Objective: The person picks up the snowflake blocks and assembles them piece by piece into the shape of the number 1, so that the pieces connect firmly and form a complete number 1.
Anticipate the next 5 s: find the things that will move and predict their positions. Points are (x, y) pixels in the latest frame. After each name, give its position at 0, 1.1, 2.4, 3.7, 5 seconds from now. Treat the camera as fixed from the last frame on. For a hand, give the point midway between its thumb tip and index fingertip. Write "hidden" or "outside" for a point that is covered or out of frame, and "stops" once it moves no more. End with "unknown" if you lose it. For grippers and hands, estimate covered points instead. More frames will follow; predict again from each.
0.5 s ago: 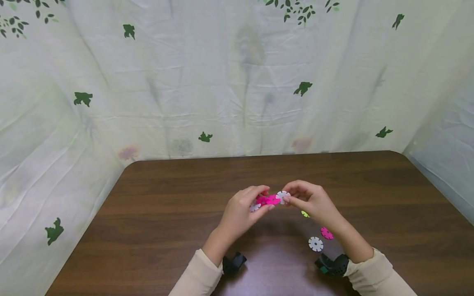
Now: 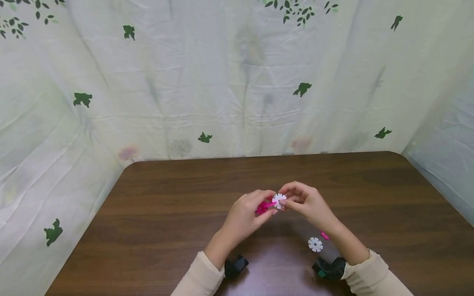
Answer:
white snowflake block: (315, 244) (315, 244) (316, 243) (295, 201) (284, 200)
right hand: (274, 199) (290, 204) (307, 243) (289, 202) (280, 202)

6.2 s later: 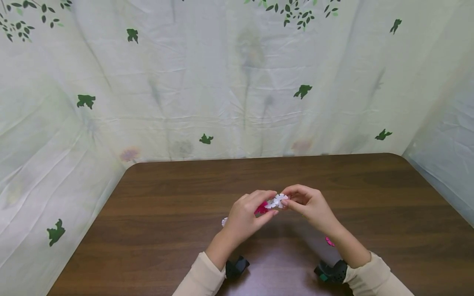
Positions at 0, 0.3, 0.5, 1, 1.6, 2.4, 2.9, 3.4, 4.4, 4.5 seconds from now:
pink snowflake block: (330, 241) (330, 241) (330, 241) (330, 241) (330, 241) (333, 238) (333, 236) (325, 218) (291, 197) (288, 196)
right hand: (275, 199) (273, 201) (272, 202) (277, 196) (310, 211) (322, 236) (321, 235) (317, 216) (286, 199) (284, 199)

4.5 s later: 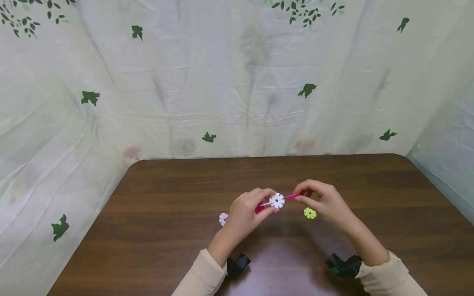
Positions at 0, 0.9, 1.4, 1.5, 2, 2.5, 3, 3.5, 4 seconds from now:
white snowflake block: (277, 201) (275, 200) (275, 201) (275, 201) (275, 198) (270, 203) (268, 203) stops
pink snowflake block: (292, 196) (286, 197) (285, 197) (285, 197) (285, 196) (281, 200) (278, 201) (276, 199) (274, 198)
right hand: (288, 198) (282, 199) (280, 199) (280, 199) (280, 198) (275, 199) (283, 192) (297, 197) (300, 206)

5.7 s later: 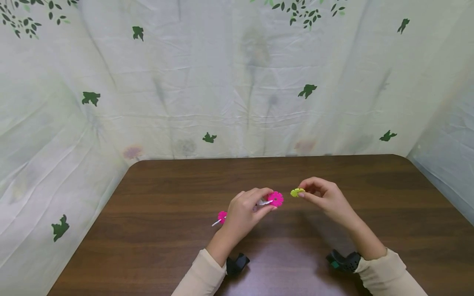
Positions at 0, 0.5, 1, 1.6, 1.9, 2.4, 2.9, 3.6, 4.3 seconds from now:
pink and white snowflake block chain: (256, 206) (256, 206) (258, 208) (258, 207) (259, 207) (258, 211) (261, 220) (280, 224) (281, 227)
white snowflake block: hidden hidden hidden hidden hidden (261, 206) (273, 207) (280, 206) (279, 209)
white snowflake block: (266, 202) (266, 202) (267, 204) (267, 203) (267, 203) (271, 204) (280, 201) (280, 195) (279, 199)
pink snowflake block: (276, 199) (275, 199) (276, 200) (276, 199) (276, 199) (280, 198) (287, 195) (280, 186) (277, 191)
yellow snowflake block: (298, 192) (289, 195) (287, 198) (287, 195) (287, 195) (291, 193) (297, 188) (281, 175) (277, 181)
right hand: (292, 193) (284, 197) (282, 201) (280, 196) (278, 195) (278, 197) (283, 191) (276, 182) (272, 188)

